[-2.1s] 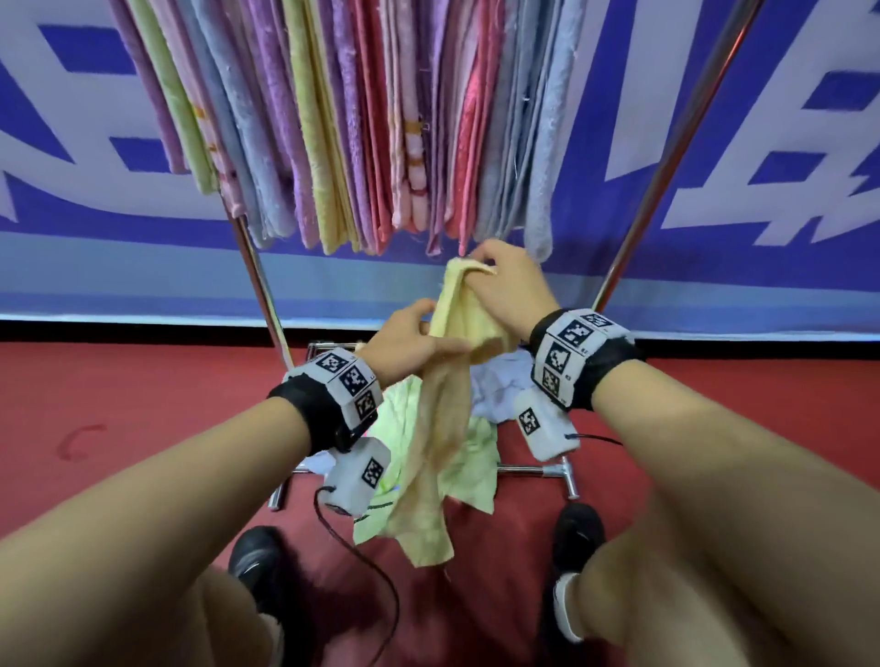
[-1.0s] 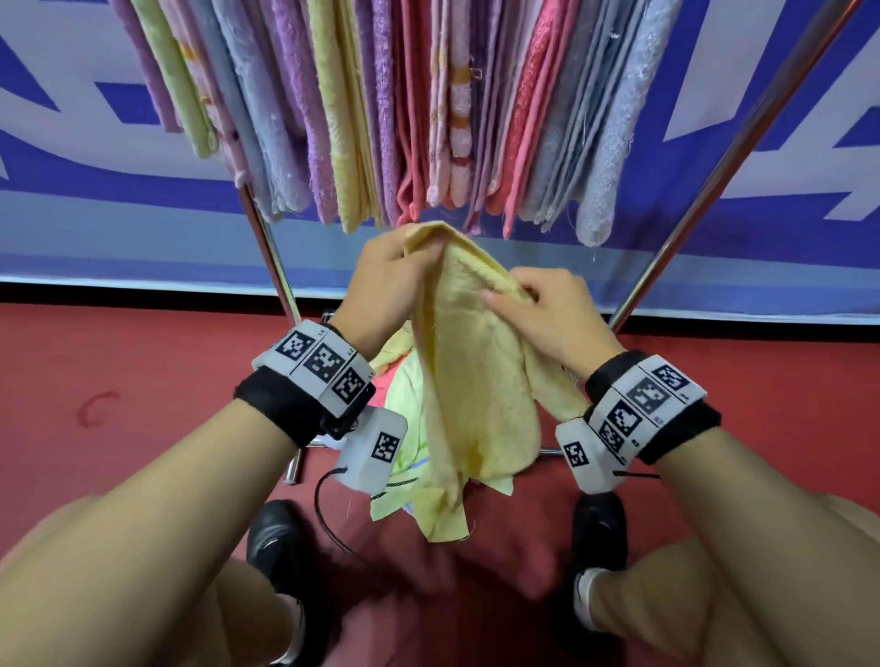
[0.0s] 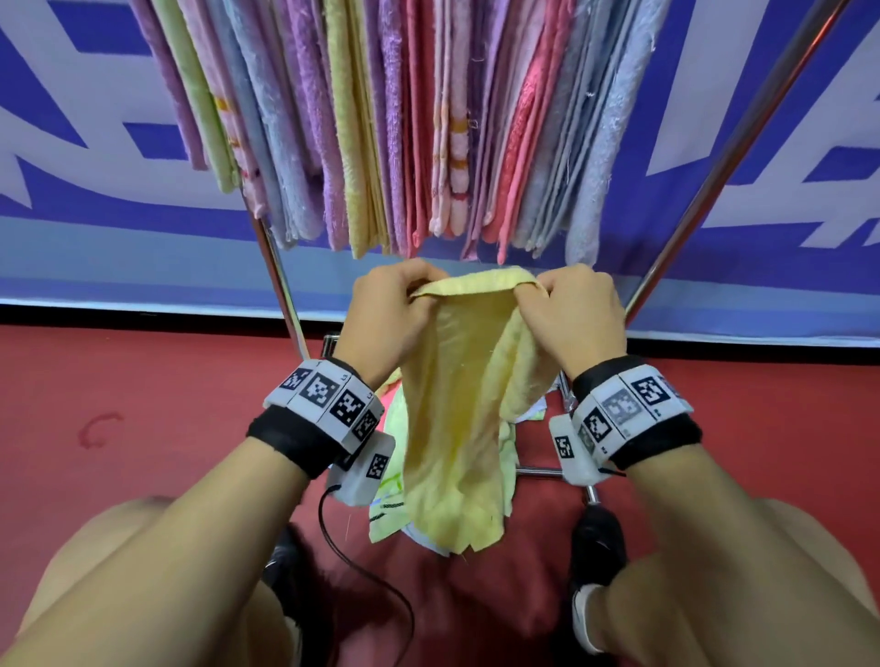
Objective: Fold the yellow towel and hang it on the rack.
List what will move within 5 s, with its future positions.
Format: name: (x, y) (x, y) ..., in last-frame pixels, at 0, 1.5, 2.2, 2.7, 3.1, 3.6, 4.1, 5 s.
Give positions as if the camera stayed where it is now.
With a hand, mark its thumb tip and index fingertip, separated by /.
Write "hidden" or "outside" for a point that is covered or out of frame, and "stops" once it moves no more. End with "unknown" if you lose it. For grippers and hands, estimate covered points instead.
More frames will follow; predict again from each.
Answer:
yellow towel: (465, 399) (464, 374) (469, 394) (469, 411) (460, 421) (458, 419) (468, 391) (478, 376)
left hand: (432, 291)/(448, 289) (435, 280)/(424, 298) (416, 322)/(430, 304) (414, 346)/(459, 332) (433, 344)/(456, 307) (443, 328)/(459, 308) (479, 331)/(480, 329) (479, 354)/(460, 360)
right hand: (526, 289)/(546, 320) (524, 265)/(515, 277) (508, 293)/(540, 308) (490, 299)/(527, 322) (452, 330)/(467, 330) (469, 344)/(467, 327) (486, 293)/(479, 307) (512, 276)/(505, 277)

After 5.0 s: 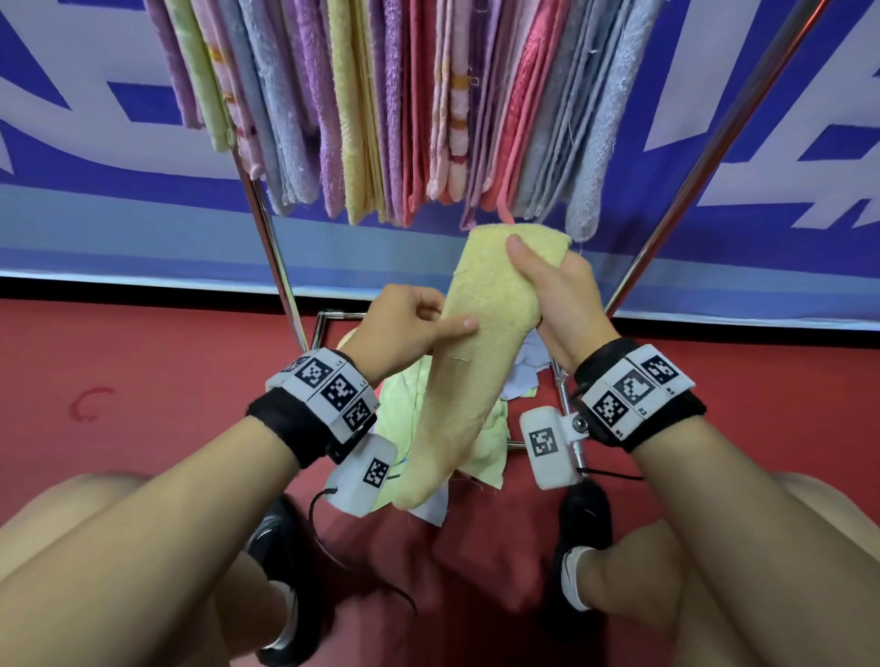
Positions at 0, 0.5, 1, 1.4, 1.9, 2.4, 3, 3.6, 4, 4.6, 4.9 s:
yellow towel: (474, 344) (490, 338) (495, 356) (465, 335) (489, 334) (589, 207) hidden outside outside outside outside
left hand: (475, 322)/(456, 328) (483, 343)/(464, 343) (493, 305)/(484, 314) (462, 281)/(457, 273) (499, 267)/(486, 237) (536, 98)/(524, 92) unknown
right hand: (510, 243)/(502, 246) (514, 260)/(504, 262) (561, 236)/(493, 280) (483, 286)/(471, 289) (494, 251)/(487, 257) (546, 113)/(530, 117) unknown

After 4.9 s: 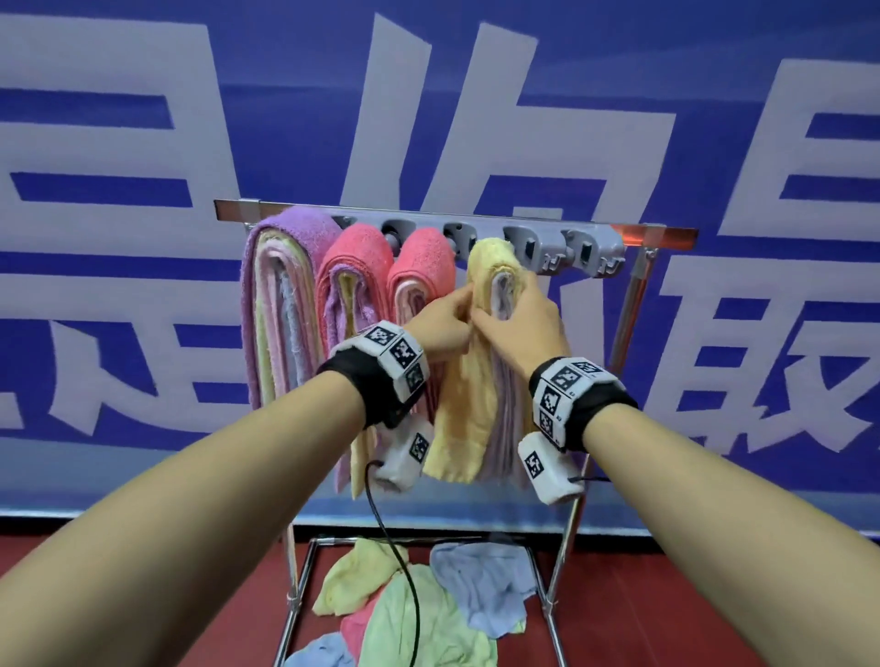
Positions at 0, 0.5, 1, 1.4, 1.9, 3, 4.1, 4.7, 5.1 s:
yellow towel: (484, 282) (481, 300) (494, 312) (484, 288) (488, 285) (477, 308) hidden hidden (520, 437)
light green striped towel: (419, 626) (419, 626) (419, 626) (419, 626) (419, 626) (419, 626) (410, 645) (411, 634) (453, 624)
left hand: (471, 341)/(491, 298) (461, 334)/(458, 330) (451, 339)/(448, 343) (502, 335)/(475, 321) (533, 349)/(492, 279) (486, 467)/(467, 466) outside outside/(399, 647) (445, 567)/(439, 580)
right hand: (470, 304)/(507, 278) (480, 332)/(517, 308) (518, 332)/(535, 304) (478, 350)/(495, 325) (526, 353)/(511, 347) (511, 462)/(509, 450) outside (413, 617)/(416, 629) (440, 568)/(461, 561)

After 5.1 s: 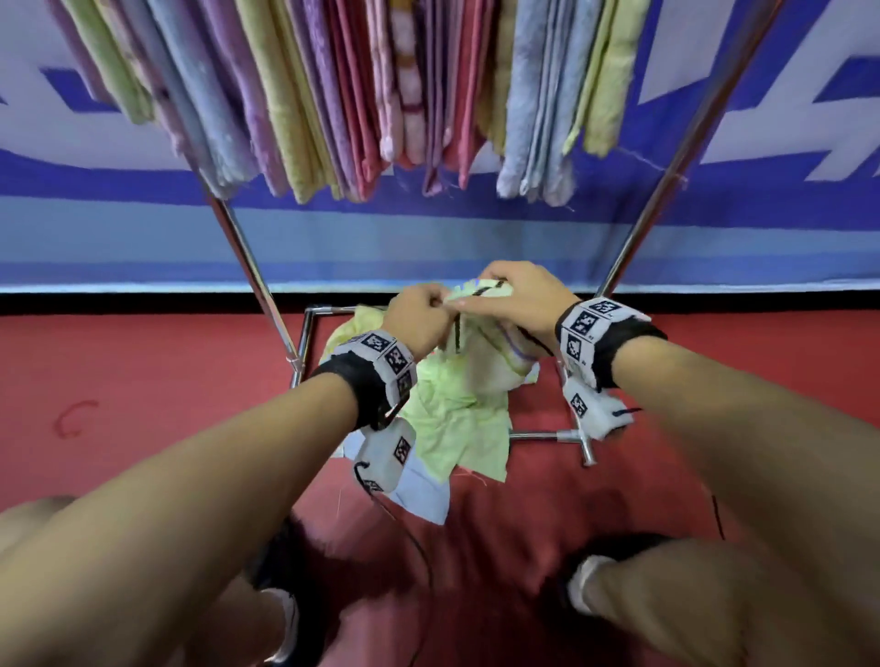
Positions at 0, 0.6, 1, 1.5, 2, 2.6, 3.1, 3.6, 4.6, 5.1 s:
light green striped towel: (484, 347) (503, 363) (501, 370) (491, 362) (468, 374) (464, 372) (463, 383) (455, 378) (446, 367) (443, 371)
left hand: (459, 307)/(452, 322) (500, 289)/(419, 292) (449, 264)/(462, 272) (459, 285)/(462, 294) (464, 316)/(435, 313) (421, 311)/(439, 314) (440, 303)/(442, 311) (436, 311)/(413, 331) (415, 279)/(421, 270) (409, 296)/(436, 276)
right hand: (453, 307)/(480, 301) (499, 245)/(520, 272) (464, 257)/(514, 299) (516, 259)/(495, 256) (496, 278)/(495, 273) (479, 291)/(483, 273) (471, 297)/(476, 281) (479, 288)/(493, 277) (497, 265)/(509, 269) (461, 273)/(473, 278)

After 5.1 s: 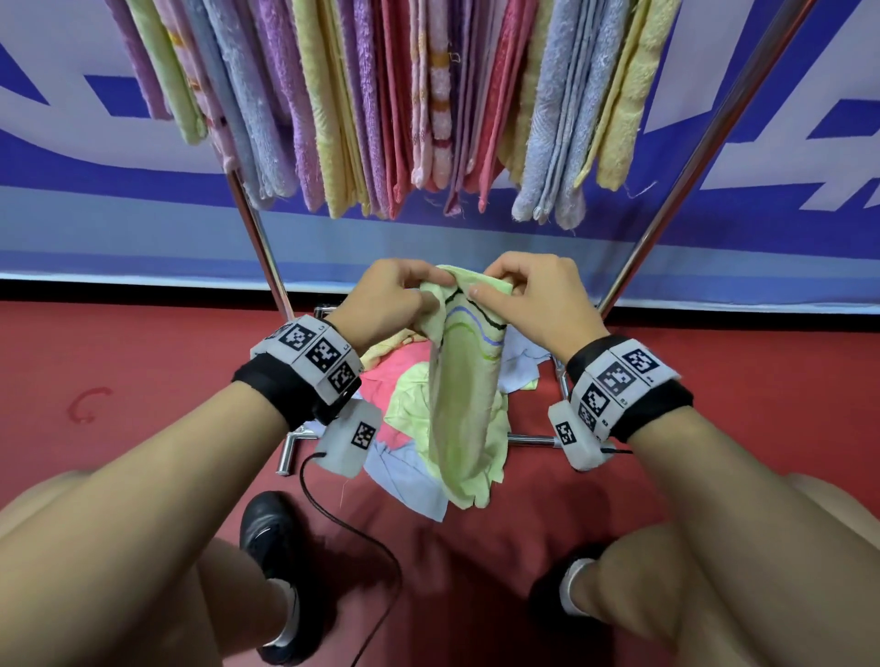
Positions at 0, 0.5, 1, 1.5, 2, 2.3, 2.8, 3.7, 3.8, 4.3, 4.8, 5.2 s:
light green striped towel: (463, 378) (458, 380) (464, 375) (461, 354) (473, 346) (471, 336) (478, 341) (469, 335) (464, 335) (477, 338) (464, 336) (468, 339)
left hand: (426, 306)/(452, 288) (443, 305)/(457, 288) (448, 289)/(444, 260) (450, 253)/(432, 257) (475, 291)/(445, 302) (447, 269)/(438, 271) (468, 281)/(455, 282) (455, 277)/(454, 277) (450, 276)/(449, 275) (461, 261)/(462, 279) (453, 294)/(435, 309) (455, 282)/(447, 294)
right hand: (475, 287)/(486, 292) (475, 311)/(473, 289) (451, 305)/(470, 316) (464, 279)/(470, 299) (481, 253)/(477, 275) (485, 246)/(479, 268) (503, 252)/(490, 247) (504, 243)/(494, 243) (503, 246)/(493, 243) (504, 240)/(469, 259) (484, 271)/(471, 275) (498, 263)/(483, 262)

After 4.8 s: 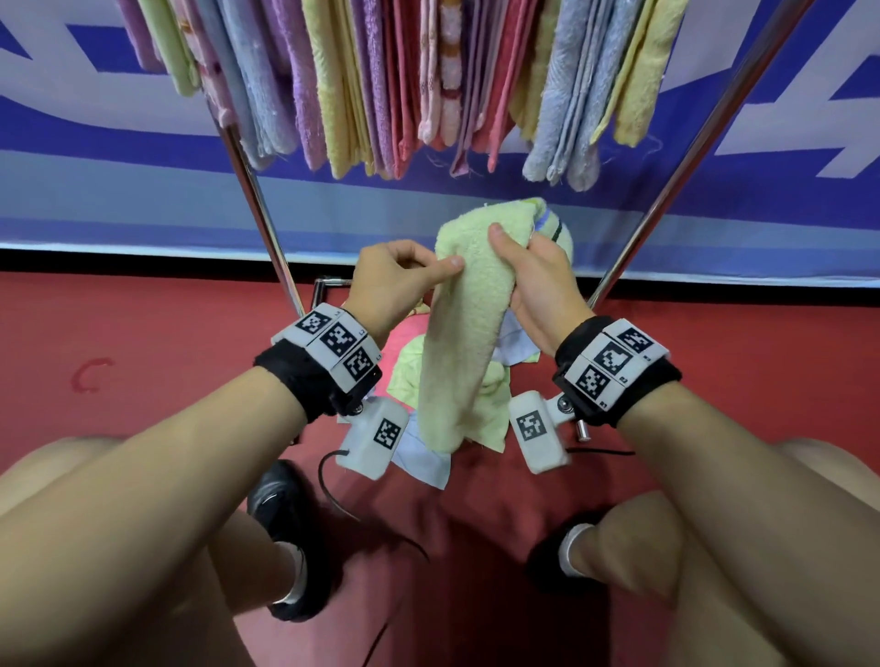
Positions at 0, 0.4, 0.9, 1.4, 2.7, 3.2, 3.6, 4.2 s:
light green striped towel: (470, 303) (474, 306) (478, 299) (483, 316) (477, 302) (487, 273) (469, 316) (457, 298)
left hand: (460, 259)/(441, 275) (462, 247)/(454, 259) (461, 247)/(451, 256) (489, 256)/(480, 274) (469, 278)/(453, 283) (460, 261)/(454, 259) (482, 273)/(482, 278) (438, 243)/(429, 245)
right hand: (492, 235)/(478, 240) (507, 227)/(491, 226) (484, 229)/(487, 225) (511, 205)/(503, 224) (516, 219)/(502, 214) (507, 223)/(512, 205) (518, 204)/(496, 233) (449, 249)/(459, 263)

